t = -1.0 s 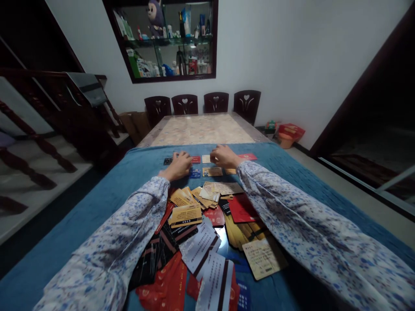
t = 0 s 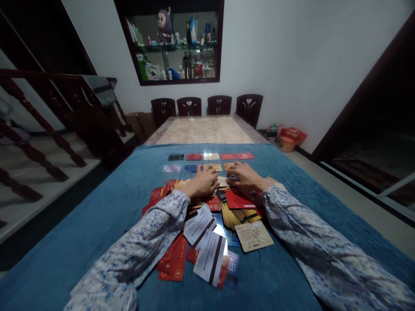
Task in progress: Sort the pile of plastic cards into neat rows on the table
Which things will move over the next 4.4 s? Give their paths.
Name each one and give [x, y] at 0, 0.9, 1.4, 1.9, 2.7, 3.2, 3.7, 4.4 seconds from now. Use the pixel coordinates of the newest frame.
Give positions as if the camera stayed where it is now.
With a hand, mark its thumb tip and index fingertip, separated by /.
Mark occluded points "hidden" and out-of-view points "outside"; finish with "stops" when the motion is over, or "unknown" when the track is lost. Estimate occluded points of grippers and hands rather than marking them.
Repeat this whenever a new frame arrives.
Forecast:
cream-gold card: [223, 181] [227, 183] [229, 182] [228, 178] [230, 171] [226, 177] [224, 177] [223, 175]
left hand: [218, 183]/[216, 183] [224, 189]/[219, 192] [221, 182]/[220, 186] [214, 177]/[217, 181] [215, 177]/[220, 178] [217, 178]/[223, 172] [217, 181]/[224, 175] [210, 175]/[216, 170]
right hand: [228, 181]/[227, 180] [234, 187]/[229, 185] [238, 184]/[231, 184] [237, 181]/[234, 183] [233, 169]/[232, 170] [227, 177]/[222, 174] [226, 175]/[222, 174] [232, 181]/[226, 168]

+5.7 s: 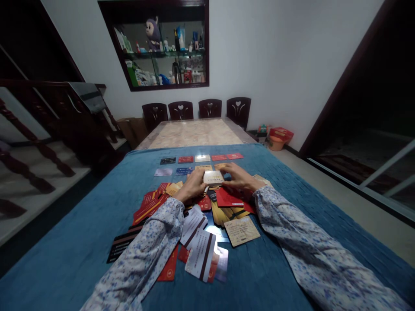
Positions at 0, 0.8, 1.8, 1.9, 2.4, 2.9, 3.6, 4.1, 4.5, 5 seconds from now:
cream-gold card: [213, 177] [209, 172] [203, 159] stops
left hand: [205, 183]/[208, 178] [199, 179]/[200, 171] [196, 168]/[197, 163] [197, 167]/[198, 162] [196, 164]/[197, 161] stops
right hand: [222, 183]/[219, 175] [218, 178]/[217, 173] [211, 166]/[211, 163] [211, 166]/[211, 162] [210, 164]/[210, 160] stops

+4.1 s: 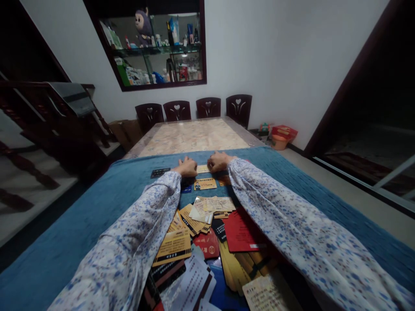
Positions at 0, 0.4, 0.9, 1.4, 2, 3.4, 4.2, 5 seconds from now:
red card with round emblem: [243, 233] [243, 233] [243, 233] [243, 233] [243, 233] [243, 227] [245, 226] [242, 224]
left hand: [194, 174]/[195, 174] [193, 175]/[195, 175] [194, 174]/[195, 173] [195, 172]/[197, 171] [201, 179]/[204, 177] [243, 253]/[233, 242] [234, 241]/[233, 244] [224, 225]/[236, 214]
right hand: [213, 172]/[210, 170] [213, 172]/[211, 171] [212, 172]/[210, 169] [212, 168]/[210, 165] [220, 170]/[216, 173] [250, 233]/[248, 220] [258, 238]/[250, 233] [254, 222]/[243, 211]

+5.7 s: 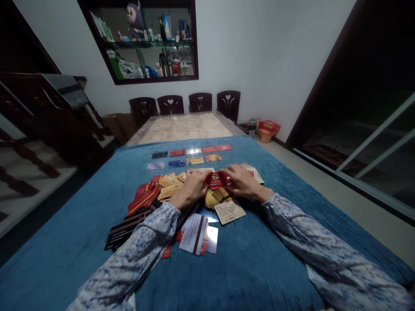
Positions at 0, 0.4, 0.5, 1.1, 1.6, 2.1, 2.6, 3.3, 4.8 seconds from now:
red card with round emblem: [217, 180] [218, 179] [217, 180] [217, 177] [222, 168] [225, 158] [226, 149] stops
left hand: [206, 183]/[212, 177] [208, 186]/[212, 177] [208, 187]/[211, 178] [209, 186]/[210, 176] [214, 174]/[214, 169] [218, 164]/[218, 160] [221, 156]/[220, 152] [220, 152]/[219, 150] [218, 151]/[220, 152]
right hand: [225, 185]/[218, 173] [224, 186]/[218, 172] [225, 186]/[219, 173] [227, 182]/[222, 170] [232, 172]/[227, 164] [234, 161]/[231, 155] [234, 153]/[232, 150] [231, 150]/[227, 146] [232, 150]/[228, 148]

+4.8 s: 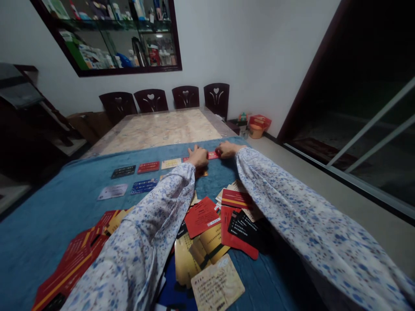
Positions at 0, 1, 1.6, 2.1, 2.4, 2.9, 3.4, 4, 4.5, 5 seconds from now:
red card with yellow stripe: [235, 199] [235, 199] [235, 199] [235, 199] [235, 199] [235, 199] [236, 200] [239, 198] [237, 190] [236, 188]
left hand: [204, 161]/[207, 161] [209, 169]/[216, 164] [219, 189]/[222, 193] [225, 200]/[224, 201] [224, 202]/[224, 204] [225, 202]/[224, 202] [228, 201]/[223, 203] [229, 193]/[227, 199] [222, 190]/[230, 189] [219, 190]/[229, 180]
right hand: [221, 158]/[216, 155] [232, 164]/[230, 166] [242, 182]/[240, 183] [241, 200]/[243, 196] [241, 204]/[245, 200] [240, 202]/[243, 200] [242, 204]/[244, 201] [245, 193]/[243, 195] [247, 186]/[239, 183] [246, 188]/[241, 181]

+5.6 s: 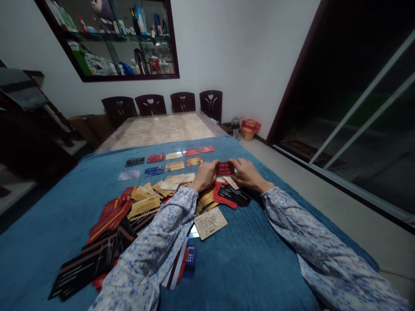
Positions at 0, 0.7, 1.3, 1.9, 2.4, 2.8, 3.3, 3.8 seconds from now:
red card with yellow stripe: [224, 168] [223, 170] [217, 171] [200, 173] [179, 170] [165, 167] [158, 161] [157, 159]
left hand: [214, 170]/[219, 164] [214, 175]/[216, 168] [207, 179]/[208, 175] [192, 179]/[192, 174] [170, 178]/[171, 174] [157, 174]/[161, 169] [152, 167]/[153, 164] [148, 165]/[152, 162]
right hand: [231, 174]/[228, 163] [231, 175]/[227, 164] [224, 179]/[222, 169] [209, 178]/[208, 170] [188, 176]/[188, 169] [173, 172]/[175, 166] [166, 165]/[167, 161] [163, 163]/[164, 158]

